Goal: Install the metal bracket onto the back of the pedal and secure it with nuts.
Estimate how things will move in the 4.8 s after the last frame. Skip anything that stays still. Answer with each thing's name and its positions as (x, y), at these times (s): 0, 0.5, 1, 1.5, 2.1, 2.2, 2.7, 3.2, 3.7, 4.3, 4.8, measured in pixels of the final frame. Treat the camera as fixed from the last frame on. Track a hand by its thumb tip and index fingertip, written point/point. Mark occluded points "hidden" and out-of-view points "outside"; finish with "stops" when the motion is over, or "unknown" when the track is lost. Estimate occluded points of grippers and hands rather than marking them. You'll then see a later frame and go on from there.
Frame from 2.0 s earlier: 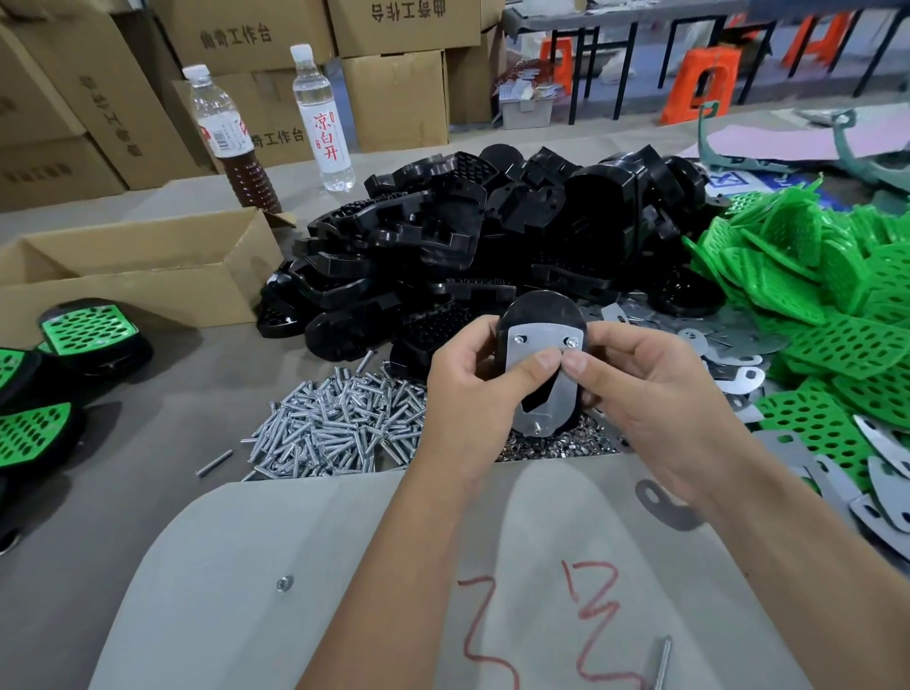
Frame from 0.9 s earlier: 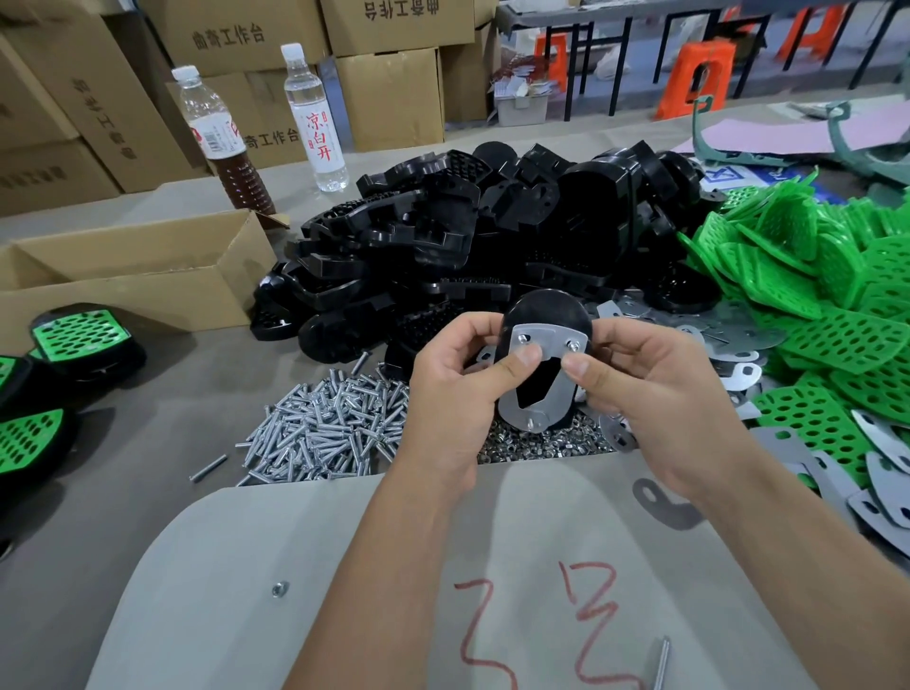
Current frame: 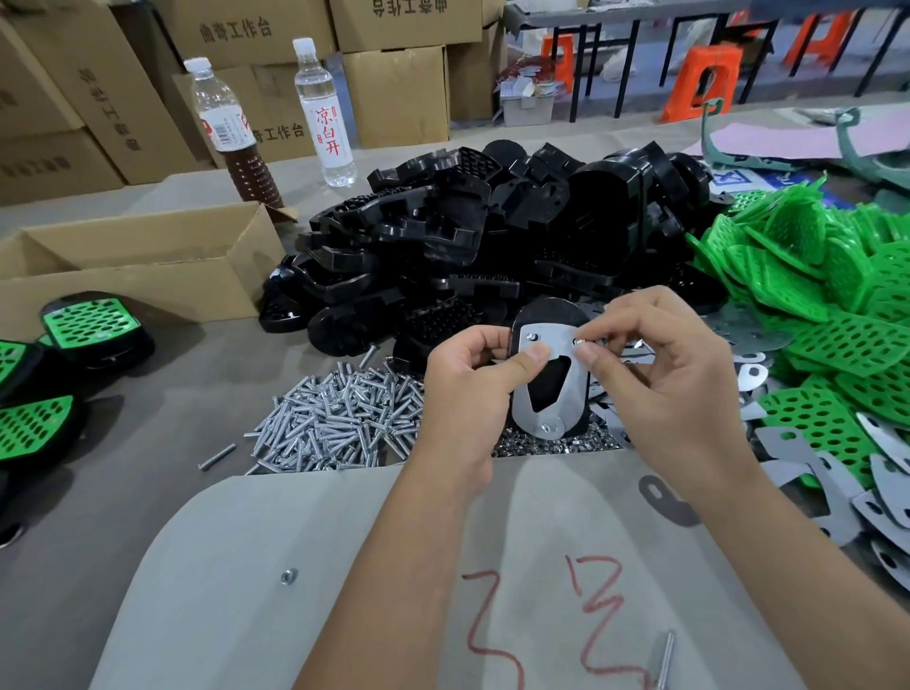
black pedal with green tread and metal bracket: (550, 368) (551, 363) (531, 354) (554, 370) (554, 372) (554, 372) (513, 348) (499, 329) (526, 324) (549, 335) (540, 329)
left hand: (542, 350)/(537, 348) (543, 346)/(536, 344) (523, 340)/(517, 335) (545, 351)/(529, 357) (542, 350)/(532, 353) (541, 350)/(532, 352) (515, 327)/(492, 325) (512, 329)/(488, 323) (541, 333)/(512, 326) (577, 325)/(545, 332) (558, 335)/(530, 333)
right hand: (580, 350)/(577, 343) (582, 339)/(574, 334) (564, 347)/(566, 336) (576, 343)/(581, 343) (579, 344)/(574, 342) (575, 345)/(576, 343) (578, 333)/(588, 381) (554, 365)/(561, 378) (571, 340)/(575, 319) (568, 341)/(575, 323) (563, 342)/(566, 326)

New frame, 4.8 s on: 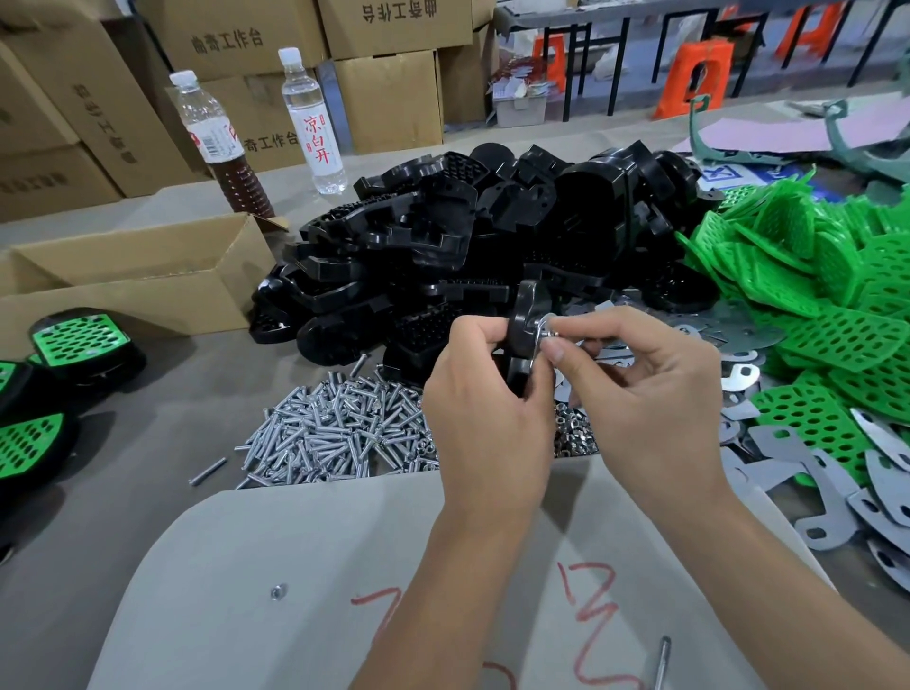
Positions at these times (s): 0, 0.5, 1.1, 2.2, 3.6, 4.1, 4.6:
right hand: (549, 347)/(551, 330) (549, 343)/(547, 329) (550, 337)/(548, 340) (569, 328)/(559, 336) (533, 326)/(535, 333) (553, 327)/(575, 370) (550, 329)/(557, 340)

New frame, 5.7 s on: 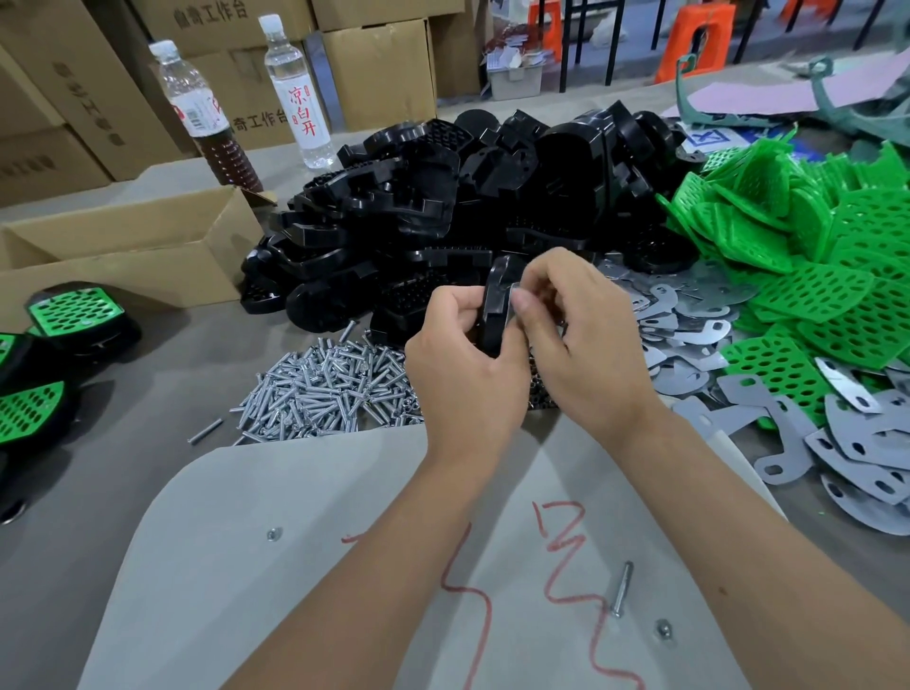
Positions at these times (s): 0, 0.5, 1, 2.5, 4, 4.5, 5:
black pedal with green tread and metal bracket: (499, 304) (503, 305) (500, 307) (449, 290) (461, 267) (463, 277) (467, 282)
small metal nut: hidden hidden hidden (477, 277) (462, 224) (467, 237) (471, 242)
small metal nut: hidden hidden hidden hidden (513, 285) (498, 308) (498, 311)
left hand: (517, 296)/(492, 303) (520, 298)/(494, 302) (518, 299)/(493, 302) (449, 299)/(433, 285) (485, 307)/(440, 277) (485, 307)/(438, 280) (489, 312)/(445, 285)
right hand: (528, 285)/(537, 310) (531, 281)/(541, 314) (531, 278)/(543, 312) (493, 373)/(516, 365) (523, 291)/(513, 286) (503, 313)/(497, 307) (502, 311)/(498, 310)

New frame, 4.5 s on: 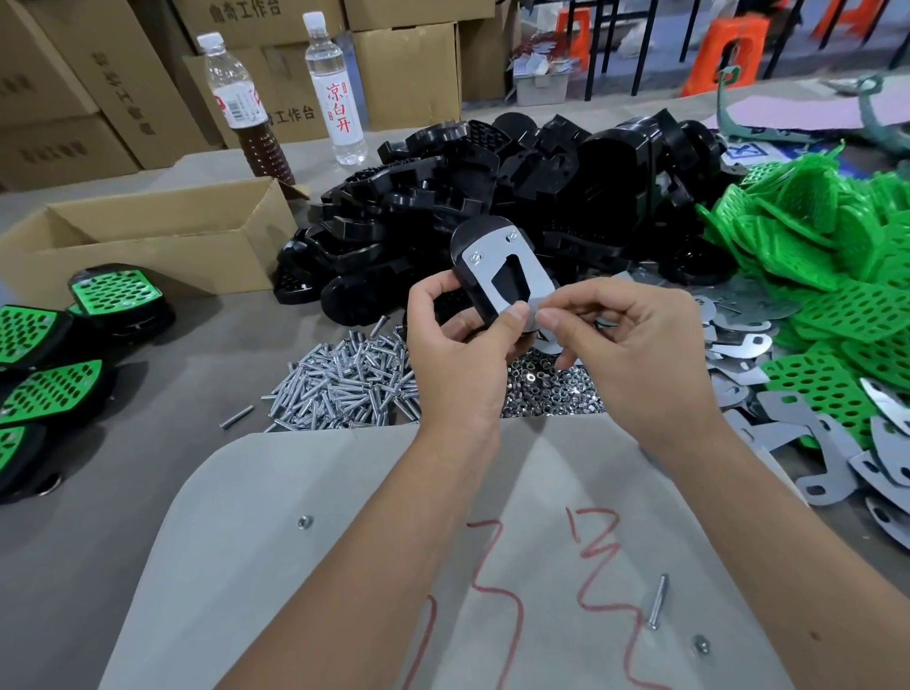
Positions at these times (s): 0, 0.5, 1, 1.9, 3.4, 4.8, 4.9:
black pedal with green tread and metal bracket: (505, 277) (508, 283) (502, 284) (510, 293) stops
small metal nut: (510, 238) (514, 243) (517, 250) (520, 256) (509, 254) (515, 263) (514, 262)
left hand: (524, 309)/(477, 280) (528, 314)/(484, 284) (526, 322)/(480, 289) (524, 322)/(489, 294) (511, 319)/(482, 300) stops
right hand: (544, 315)/(539, 309) (543, 314)/(539, 313) (546, 329)/(538, 330) (541, 329)/(533, 328) (534, 334)/(548, 334) (540, 331)/(535, 326) (540, 330)/(536, 327)

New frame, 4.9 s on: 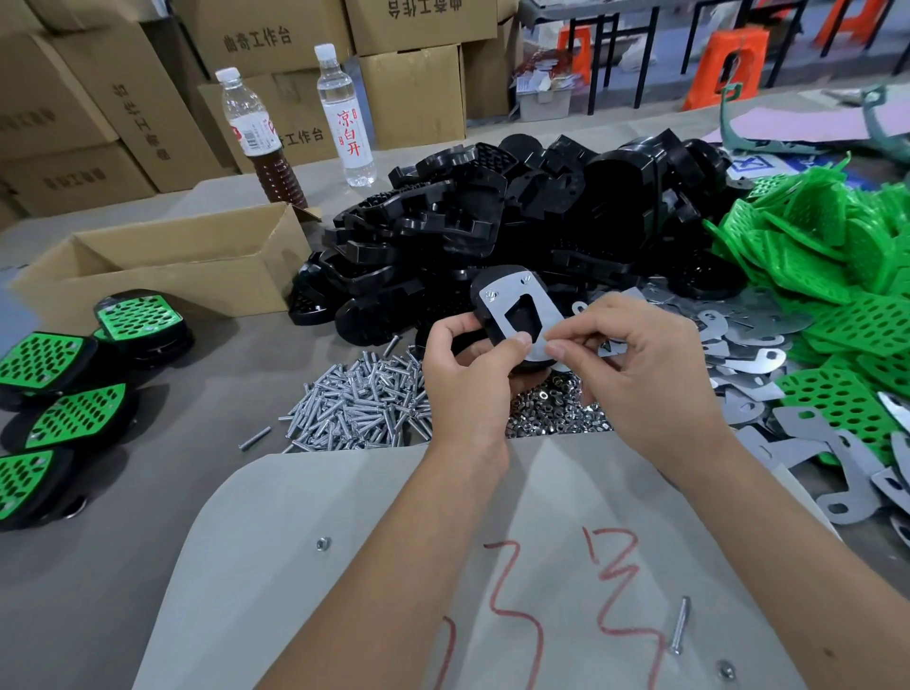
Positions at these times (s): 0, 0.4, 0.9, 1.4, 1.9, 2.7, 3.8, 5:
black pedal with green tread and metal bracket: (518, 317) (519, 317) (524, 319) (530, 321) (539, 323) (528, 321) (533, 318) (516, 305)
small metal nut: (523, 282) (526, 279) (530, 283) (540, 288) (548, 289) (536, 285) (537, 284) (512, 270)
small metal nut: (546, 341) (545, 339) (543, 344) (548, 350) (558, 360) (554, 351) (554, 348) (554, 331)
right hand: (551, 348)/(547, 345) (554, 343)/(544, 346) (552, 346)/(537, 344) (551, 358)/(547, 347) (542, 370)/(569, 362) (553, 370)/(568, 357) (602, 299)/(634, 375) (568, 328)/(567, 340)

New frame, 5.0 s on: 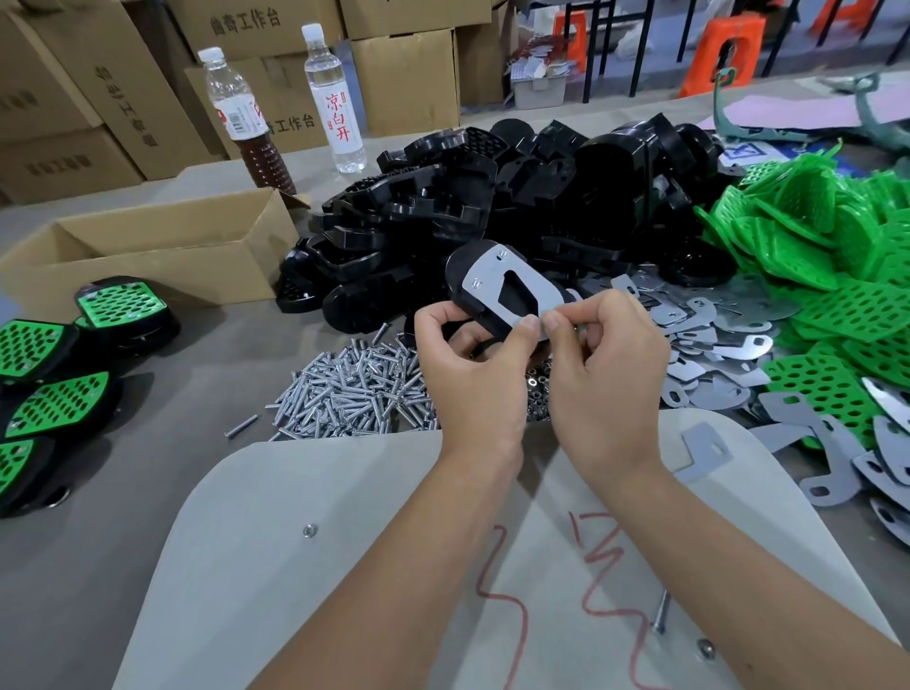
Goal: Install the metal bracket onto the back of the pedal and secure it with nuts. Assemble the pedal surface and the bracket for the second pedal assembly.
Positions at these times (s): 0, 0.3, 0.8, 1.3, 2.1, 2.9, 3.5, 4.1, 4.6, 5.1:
black pedal with green tread and metal bracket: (506, 292) (496, 300) (509, 296) (533, 292) (541, 300) (430, 313) (106, 385) (120, 397) (120, 397) hidden
black plastic pedal base: hidden hidden hidden hidden hidden (496, 278) (496, 278) (465, 303) (570, 274) (724, 325)
small metal nut: (502, 256) (497, 265) (510, 261) (546, 258) hidden hidden hidden hidden hidden hidden
left hand: (532, 325)/(484, 317) (517, 329)/(473, 314) (525, 328)/(485, 322) (548, 333)/(505, 315) (457, 281)/(472, 295) (379, 295)/(404, 315) (90, 367)/(121, 408) (418, 297)/(425, 295) (587, 290)/(580, 285) (734, 292)/(709, 340)
right hand: (558, 315)/(557, 327) (533, 313)/(558, 337) (562, 312)/(575, 353) (582, 307)/(596, 367) (584, 282)/(544, 305) (457, 336)/(426, 291) (148, 443)/(138, 436) (447, 324)/(451, 283) (618, 203)/(621, 293) (817, 329)/(883, 269)

